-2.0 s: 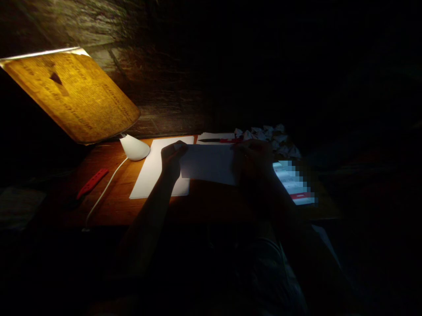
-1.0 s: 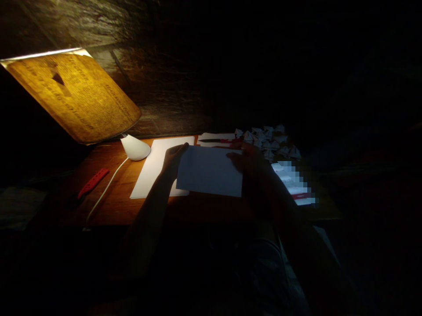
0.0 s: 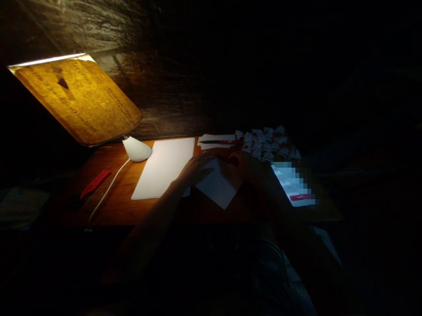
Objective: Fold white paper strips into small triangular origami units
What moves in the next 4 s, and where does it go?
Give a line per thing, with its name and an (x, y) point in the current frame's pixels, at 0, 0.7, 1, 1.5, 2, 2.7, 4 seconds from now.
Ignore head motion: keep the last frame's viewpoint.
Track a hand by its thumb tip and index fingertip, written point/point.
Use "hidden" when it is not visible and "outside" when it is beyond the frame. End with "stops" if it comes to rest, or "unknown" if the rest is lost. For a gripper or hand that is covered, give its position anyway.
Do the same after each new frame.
right hand: (229, 165)/(227, 163) (206, 176)/(215, 158) (207, 177)/(213, 158) (206, 174)/(214, 156) (206, 176)/(214, 157) (208, 175)/(215, 156) (228, 161)/(222, 161)

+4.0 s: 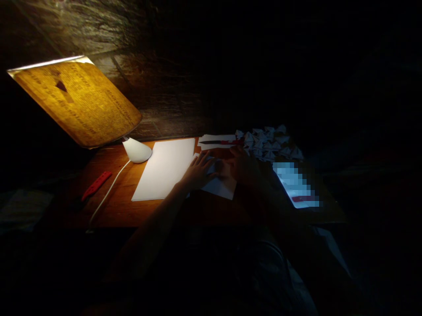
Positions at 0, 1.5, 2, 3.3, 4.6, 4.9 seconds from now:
left hand: (217, 174)/(216, 159) (205, 167)/(203, 156) (203, 165)/(199, 155) (203, 166)/(195, 155) (208, 175)/(216, 159) (209, 175)/(215, 160)
right hand: (229, 161)/(223, 162) (246, 161)/(236, 164) (245, 161)/(236, 164) (249, 161)/(240, 165) (210, 174)/(218, 160) (211, 175)/(217, 161)

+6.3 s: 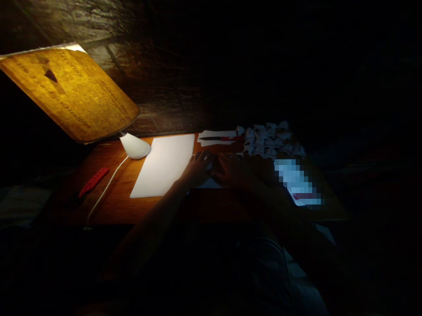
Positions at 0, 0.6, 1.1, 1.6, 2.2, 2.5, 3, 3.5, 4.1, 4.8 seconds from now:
white paper sheet: (212, 173) (212, 173) (211, 173) (211, 173) (213, 172) (213, 170) (216, 170) (216, 171) (214, 174) (221, 156)
left hand: (213, 170)/(216, 156) (213, 169)/(214, 161) (211, 167)/(213, 155) (211, 166)/(213, 155) (205, 159)/(206, 155) (201, 157)/(201, 156) (193, 156)/(193, 158) (199, 163)/(194, 156) (197, 155)/(190, 155) (189, 145)/(192, 156)
right hand: (211, 172)/(216, 158) (210, 173)/(213, 150) (208, 172)/(215, 153) (208, 172)/(214, 153) (211, 165)/(221, 155) (228, 157)/(231, 150) (243, 154)/(243, 153) (238, 161)/(236, 156) (226, 170)/(230, 154) (243, 149)/(241, 148)

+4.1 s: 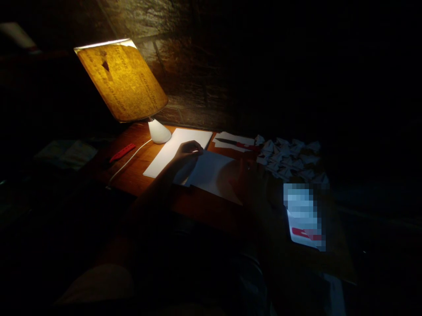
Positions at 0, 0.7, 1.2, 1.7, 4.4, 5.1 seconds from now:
white paper sheet: (218, 176) (229, 161) (217, 137) (215, 147) (203, 144) (217, 177)
left hand: (205, 153)/(200, 151) (201, 142)/(202, 153) (193, 127)/(208, 137) (204, 136)/(204, 139) (189, 134)/(188, 133) (197, 168)/(194, 147)
right hand: (231, 176)/(240, 161) (253, 160)/(251, 158) (236, 145)/(236, 146) (233, 152)/(232, 154) (271, 149)/(263, 154) (257, 145)/(250, 150)

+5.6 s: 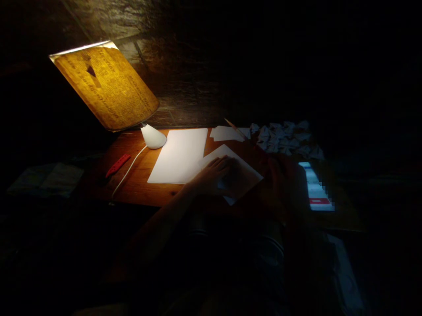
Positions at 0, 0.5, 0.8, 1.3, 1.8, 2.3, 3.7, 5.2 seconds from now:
red-handled knife: (238, 132) (279, 201) (279, 204) (280, 208) (278, 208) (278, 209) (272, 215) (260, 202)
left hand: (231, 197)/(237, 168) (230, 200)/(241, 174) (231, 195)/(241, 175) (229, 193)/(240, 176) stops
right hand: (270, 158)/(260, 158) (293, 235)/(295, 222) (309, 245)/(299, 225) (289, 230)/(294, 220) (309, 242)/(298, 225) (301, 235)/(297, 227) (289, 222)/(288, 222) (268, 205)/(269, 203)

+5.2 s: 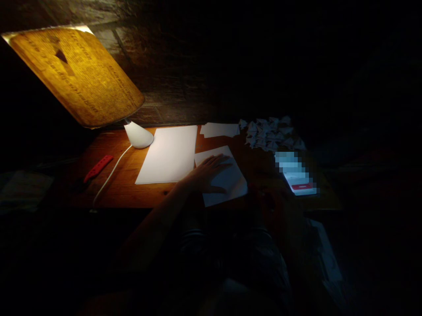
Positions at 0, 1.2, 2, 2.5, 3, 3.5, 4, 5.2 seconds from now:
red-handled knife: (255, 190) (249, 181) (243, 174) (250, 178) (250, 178) (245, 171) (246, 173) (245, 166)
right hand: (261, 194)/(261, 193) (253, 181)/(253, 186) (249, 174)/(250, 177) (256, 178)/(257, 181) (255, 177)/(255, 180) (251, 169)/(251, 172) (250, 173)/(251, 175) (254, 168)/(254, 169)

